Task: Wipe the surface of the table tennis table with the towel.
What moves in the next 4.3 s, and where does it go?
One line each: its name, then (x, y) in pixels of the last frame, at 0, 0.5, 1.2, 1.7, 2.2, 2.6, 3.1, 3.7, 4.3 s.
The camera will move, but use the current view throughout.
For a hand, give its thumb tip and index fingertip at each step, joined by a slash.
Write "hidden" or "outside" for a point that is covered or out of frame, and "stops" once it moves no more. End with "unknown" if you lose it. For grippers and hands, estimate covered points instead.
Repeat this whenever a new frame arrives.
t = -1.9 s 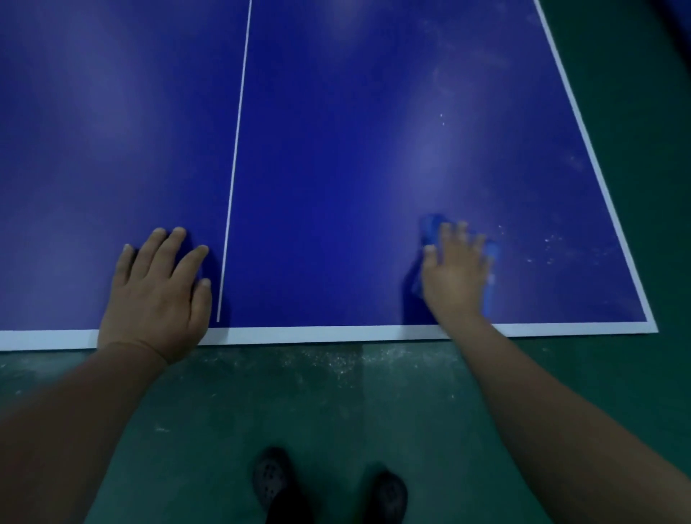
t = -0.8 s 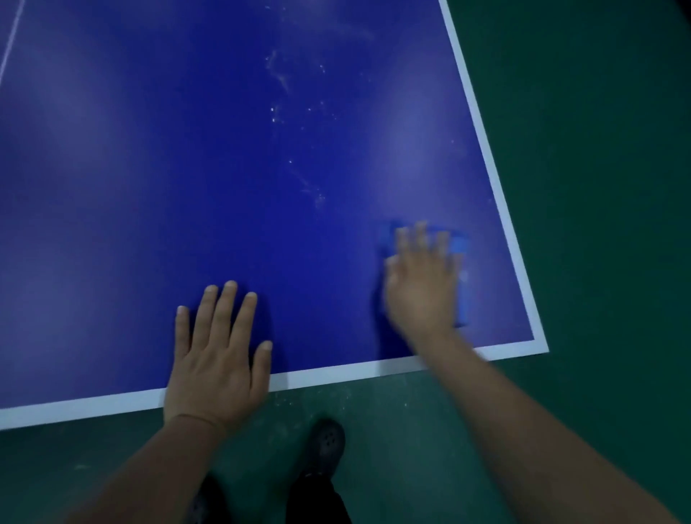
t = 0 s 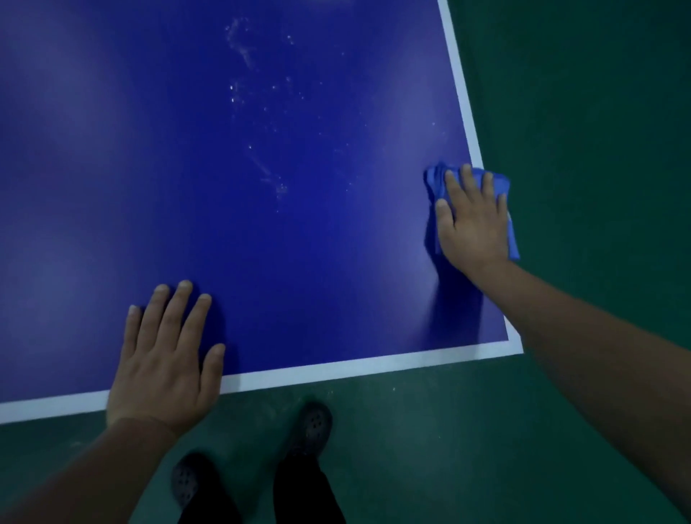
blue folded towel: (472, 212) (477, 246) (416, 279) (434, 275) (490, 334) (352, 283) (379, 273) (275, 175) (423, 144)
left hand: (217, 341)/(195, 299) (216, 343)/(196, 299) (217, 342)/(196, 299) (216, 341)/(195, 299) (216, 342)/(195, 299) (216, 342)/(195, 299) (217, 341)/(192, 300) (202, 325)/(166, 291) (298, 290)/(252, 279)
right hand: (444, 201)/(452, 175) (447, 228)/(463, 201) (388, 281)/(385, 247) (404, 274)/(401, 241) (460, 333)/(462, 295) (315, 290)/(317, 253) (345, 266)/(356, 235) (240, 174)/(244, 145) (399, 147)/(391, 123)

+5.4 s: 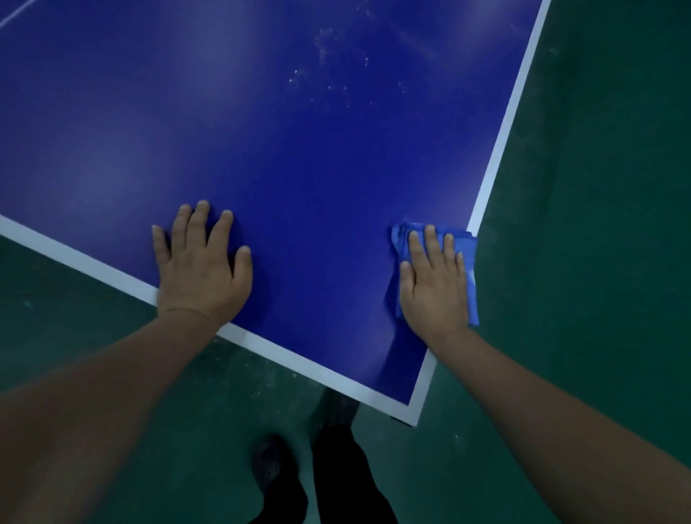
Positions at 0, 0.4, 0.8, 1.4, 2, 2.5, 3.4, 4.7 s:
blue folded towel: (436, 273) (347, 281) (381, 348) (414, 212) (289, 120) (320, 54) (329, 36) (469, 119)
left hand: (242, 246)/(220, 213) (235, 246)/(219, 211) (236, 245)/(219, 212) (237, 243)/(216, 216) (280, 174)/(231, 166) (282, 177)/(247, 176) (284, 175)/(248, 174) (291, 176)/(248, 171)
right hand: (408, 263)/(418, 234) (322, 301)/(310, 269) (361, 380)/(339, 351) (390, 223)/(376, 200) (278, 150)/(250, 136) (294, 61)/(281, 39) (316, 56)/(295, 44) (444, 117)/(440, 97)

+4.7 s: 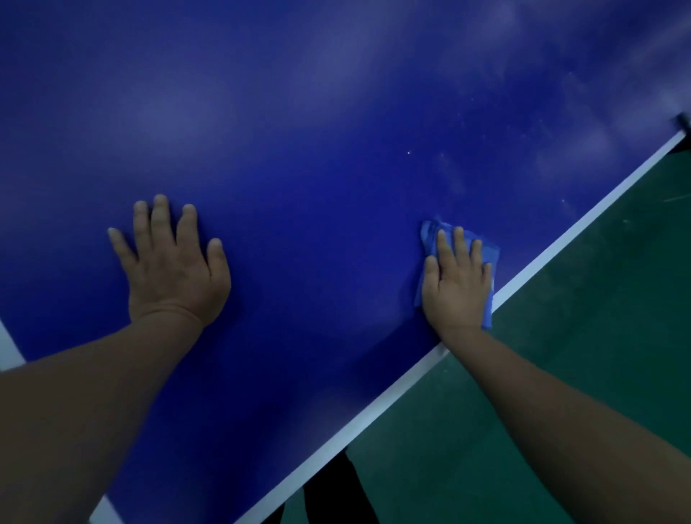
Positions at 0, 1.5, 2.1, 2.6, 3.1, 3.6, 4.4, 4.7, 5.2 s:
blue folded towel: (458, 274) (430, 215) (436, 194) (506, 264) (529, 267) (545, 212) (496, 235) (495, 243) (475, 236)
left hand: (213, 242)/(182, 210) (357, 235)/(333, 214) (355, 234)/(331, 213) (362, 236)/(335, 212) (326, 287)/(303, 262) stops
right hand: (432, 259)/(442, 234) (416, 242)/(393, 223) (412, 191)/(408, 166) (490, 259)/(485, 234) (541, 243)/(532, 231) (502, 220)/(501, 203) (465, 223)/(469, 198) (462, 242)/(453, 213) (440, 244)/(429, 213)

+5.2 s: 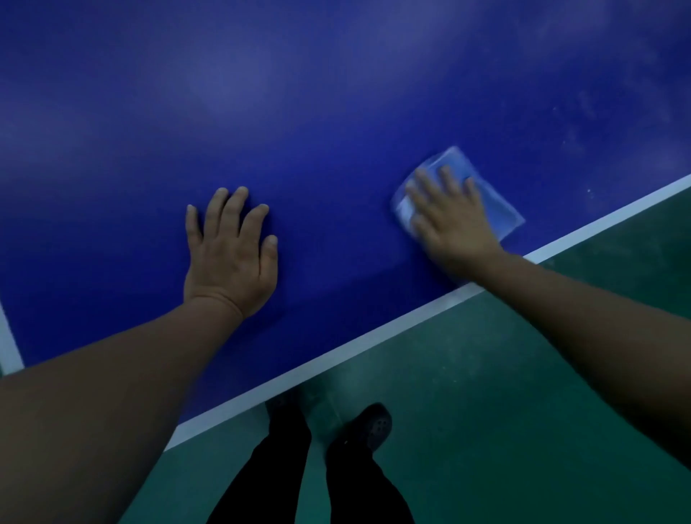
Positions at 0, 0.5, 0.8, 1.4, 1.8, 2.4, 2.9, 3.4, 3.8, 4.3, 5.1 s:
blue folded towel: (457, 211) (502, 221) (496, 235) (583, 100) (614, 146) (649, 171) (622, 118) (602, 115) (492, 67) (492, 79) (440, 29)
left hand: (268, 236)/(256, 209) (269, 239)/(254, 211) (270, 240)/(254, 213) (413, 178)/(376, 147) (414, 177)/(380, 154) (416, 176)/(383, 152) (418, 175)/(384, 151) (418, 173)/(385, 151) (419, 173)/(384, 152) (422, 177)/(386, 158) (360, 23)/(320, 19)
right hand: (415, 215)/(411, 180) (469, 198)/(481, 170) (462, 224)/(467, 192) (550, 90)/(549, 66) (576, 148)/(571, 119) (622, 152)/(630, 127) (602, 90)/(613, 70) (567, 100)/(570, 75) (461, 91)/(438, 68) (470, 109)/(440, 92) (437, 61)/(403, 58)

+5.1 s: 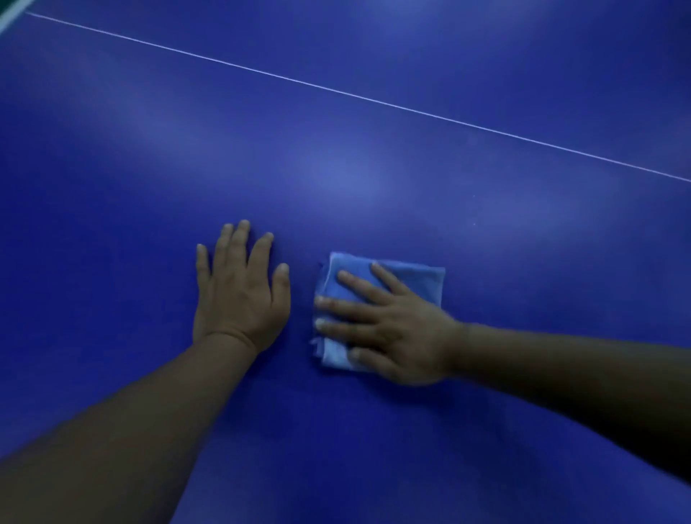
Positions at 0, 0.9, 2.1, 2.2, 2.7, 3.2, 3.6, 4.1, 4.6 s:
blue folded towel: (377, 313) (349, 144) (415, 184) (401, 182) (529, 167) (567, 185) (527, 168) (476, 257) (481, 285)
left hand: (277, 265)/(260, 234) (280, 265)/(264, 238) (281, 263)/(263, 237) (280, 264)/(264, 237) (278, 263)/(262, 237) (282, 265)/(264, 238) (283, 263)/(265, 237) (289, 262)/(267, 233) (293, 263)/(267, 231)
right hand: (348, 347)/(319, 317) (312, 136)/(316, 111) (377, 169)/(391, 141) (364, 169)/(378, 141) (509, 136)/(532, 135) (539, 158)/(559, 147) (486, 161)/(492, 137) (446, 287)/(422, 254) (444, 305)/(427, 266)

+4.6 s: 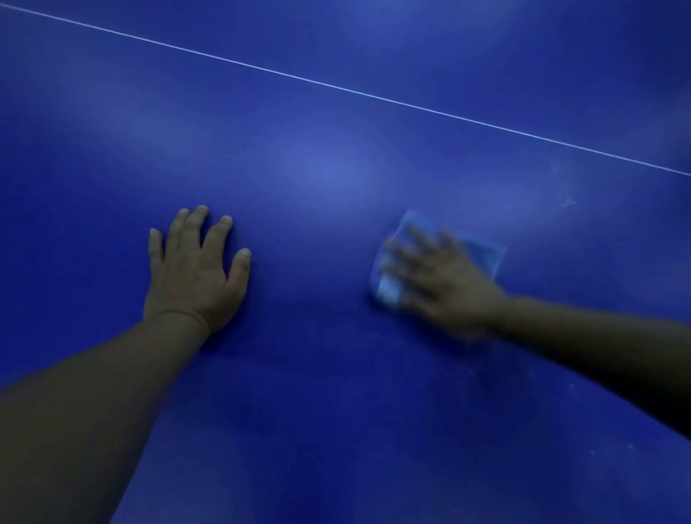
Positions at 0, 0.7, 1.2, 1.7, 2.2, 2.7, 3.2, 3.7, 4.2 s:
blue folded towel: (435, 269) (501, 270) (525, 350) outside outside outside outside outside outside
left hand: (244, 251)/(221, 220) (268, 435)/(273, 374) (267, 435)/(277, 378) (269, 441)/(282, 376) (269, 444)/(280, 376) (272, 442)/(282, 378) stops
right hand: (400, 290)/(383, 252) (450, 256)/(459, 222) (469, 338)/(477, 294) outside/(462, 488) outside outside outside outside/(409, 484) outside

